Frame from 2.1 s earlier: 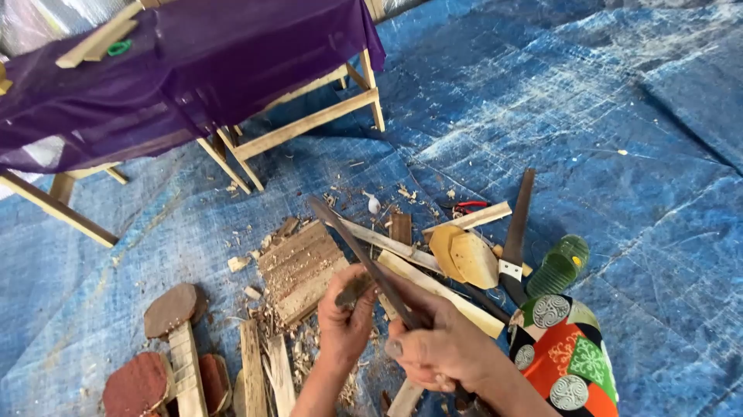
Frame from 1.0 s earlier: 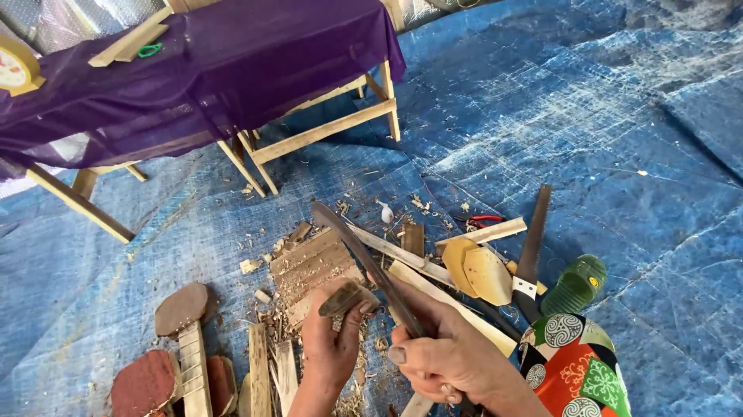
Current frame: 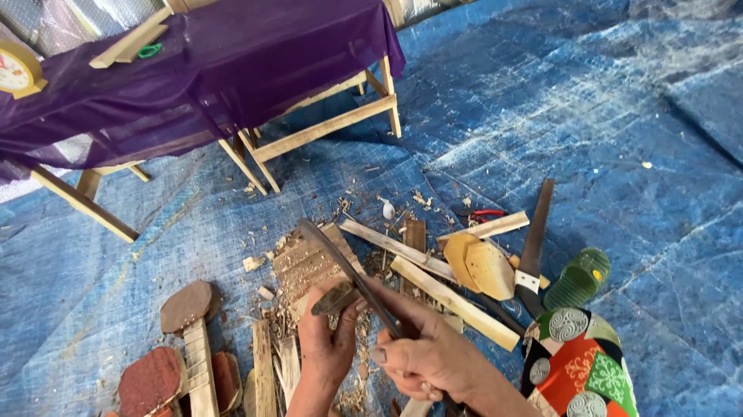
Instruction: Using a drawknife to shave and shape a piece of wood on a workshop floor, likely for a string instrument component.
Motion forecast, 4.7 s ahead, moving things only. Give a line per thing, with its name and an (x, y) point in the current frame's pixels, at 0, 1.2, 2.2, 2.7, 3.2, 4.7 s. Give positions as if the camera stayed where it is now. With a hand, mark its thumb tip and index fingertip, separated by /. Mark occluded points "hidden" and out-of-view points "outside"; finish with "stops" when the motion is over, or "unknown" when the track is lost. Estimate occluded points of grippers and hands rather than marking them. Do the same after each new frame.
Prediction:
long hooked knife: (362, 290) (366, 296) (364, 298) (364, 297) (369, 298) (356, 306)
dark weathered wood slat: (342, 298) (340, 301) (327, 299) stops
left hand: (362, 301)/(354, 287) (361, 303)/(351, 291) (350, 302)/(343, 291) (349, 302)/(342, 295) (351, 302)/(342, 292) (346, 307)/(337, 292)
right hand: (385, 358)/(360, 282) (384, 360)/(353, 283) (380, 356)/(351, 289) (385, 364)/(347, 279) (388, 373)/(355, 285) (370, 364)/(346, 283)

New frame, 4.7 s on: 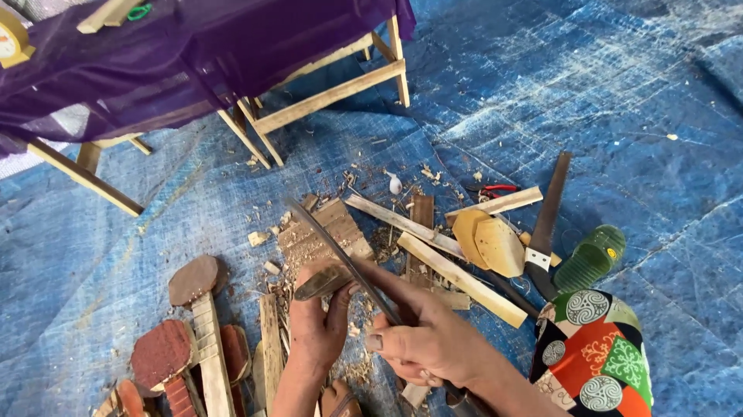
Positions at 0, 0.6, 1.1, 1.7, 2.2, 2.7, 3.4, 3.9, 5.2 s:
long hooked knife: (365, 285) (382, 299) (376, 296) (408, 341) (370, 329) (308, 340) (298, 347) (349, 313) (291, 353)
dark weathered wood slat: (332, 280) (329, 279) (321, 279) (300, 277) (292, 296) (305, 285) (291, 289) (287, 288) (281, 298)
left hand: (355, 285)/(346, 270) (338, 291)/(348, 278) (329, 286)/(338, 276) (227, 279)/(213, 268) (186, 319)/(210, 304) (200, 326)/(234, 326) (193, 333)/(224, 327) (164, 316)/(198, 317) (161, 339)/(204, 340)
right hand: (379, 345)/(354, 261) (378, 327)/(364, 268) (379, 325)/(361, 284) (425, 366)/(423, 363) (384, 370)/(392, 359) (346, 392)/(352, 382) (339, 406)/(344, 388) (358, 346)/(371, 340) (339, 408)/(342, 394)

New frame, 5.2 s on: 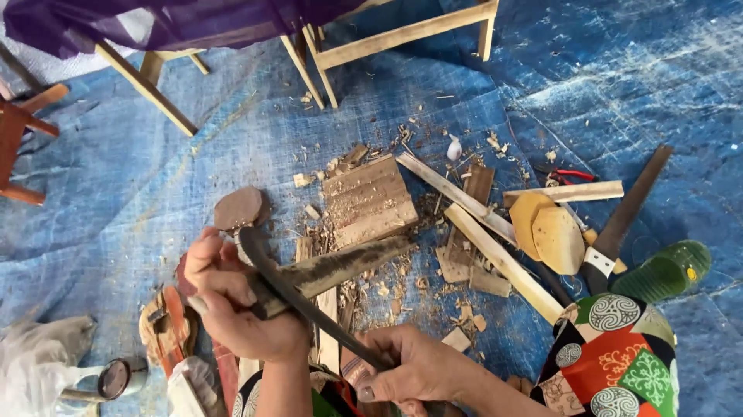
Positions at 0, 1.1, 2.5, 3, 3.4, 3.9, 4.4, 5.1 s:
long hooked knife: (325, 324) (352, 305) (357, 306) (362, 303) (357, 311) (364, 302) (362, 294) (368, 299)
dark weathered wood slat: (325, 271) (331, 275) (332, 272) (331, 270) (342, 275) stops
left hand: (199, 294)/(242, 302) (259, 268)/(263, 268) (257, 272)/(270, 269) (255, 272)/(266, 256) (267, 276)/(275, 266) (276, 278)/(277, 264) (280, 275)/(283, 263) (277, 273)/(283, 261)
right hand: (368, 394)/(372, 378) (388, 383)/(397, 367) (400, 390)/(402, 375) (404, 414)/(424, 389) (383, 382)/(395, 365) (398, 378)/(406, 360) (399, 376)/(400, 352) (396, 371)/(403, 347)

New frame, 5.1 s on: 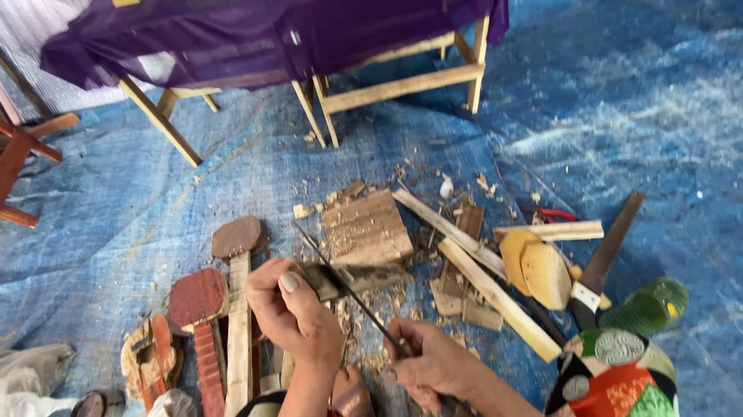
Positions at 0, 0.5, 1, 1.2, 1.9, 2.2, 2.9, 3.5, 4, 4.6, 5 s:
long hooked knife: (366, 310) (366, 309) (371, 306) (367, 307) (402, 307) (370, 306) (366, 308) (367, 308) (365, 310) (369, 306) (349, 313)
left hand: (287, 278)/(292, 268) (287, 273)/(291, 276) (279, 272)/(286, 264) (279, 271)/(285, 264) (272, 273)/(279, 266) (269, 276)/(279, 266) (270, 280)/(276, 272) (280, 282)/(286, 275) (285, 282)/(289, 272) (269, 286)/(277, 273) (267, 289)/(272, 278)
right hand: (391, 380)/(398, 358) (388, 375)/(400, 355) (415, 398)/(420, 371) (407, 389)/(413, 366) (405, 338)/(416, 332) (389, 366)/(400, 352) (410, 409)/(422, 381) (403, 407)/(414, 378) (402, 393)/(410, 378) (396, 382)/(404, 365) (375, 380)/(383, 359)

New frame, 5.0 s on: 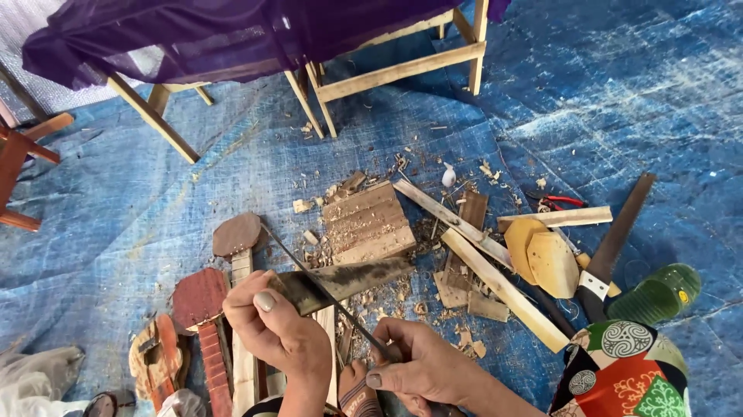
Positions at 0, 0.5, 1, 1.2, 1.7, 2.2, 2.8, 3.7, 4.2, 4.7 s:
long hooked knife: (346, 314) (353, 318) (363, 305) (359, 302) (350, 311) (359, 315) (354, 324) (369, 314) (366, 311) (363, 317)
left hand: (259, 294)/(264, 283) (263, 293)/(269, 281) (255, 285)/(267, 277) (250, 286)/(264, 277) (261, 285)/(269, 277) (264, 283)/(273, 287) (262, 284)/(273, 281) (270, 287)/(283, 273) (265, 287)/(280, 274) (265, 292)/(283, 281)
right hand: (374, 382)/(382, 360) (376, 381)/(385, 363) (376, 360)/(391, 348) (376, 359)/(385, 346) (375, 376)/(386, 358) (414, 413)/(419, 392) (393, 408)/(406, 388) (392, 375)/(397, 362) (391, 377)/(396, 357) (390, 386)/(397, 368)

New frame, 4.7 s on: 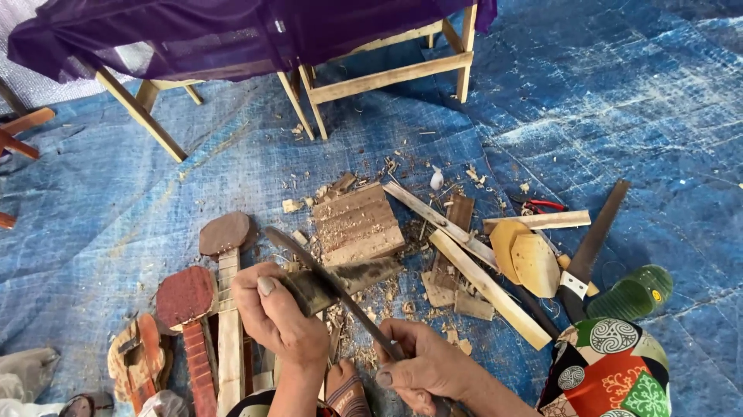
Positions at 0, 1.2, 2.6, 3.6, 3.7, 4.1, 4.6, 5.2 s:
long hooked knife: (358, 313) (360, 310) (367, 312) (365, 308) (369, 305) (375, 307) (381, 309) (375, 317)
dark weathered wood slat: (336, 283) (336, 281) (341, 285) (352, 272) stops
left hand: (263, 286)/(280, 276) (259, 284)/(277, 273) (267, 287)/(285, 279) (287, 277)/(291, 264) (286, 276)/(292, 265) (286, 279)/(292, 266) (288, 282)/(293, 267) (281, 279)/(287, 266)
right hand: (383, 379)/(390, 363) (381, 374)/(390, 354) (399, 360)/(383, 346) (409, 357)/(377, 322) (423, 364)/(383, 327) (410, 350)/(376, 320) (415, 341)/(381, 315) (405, 358)/(378, 324)

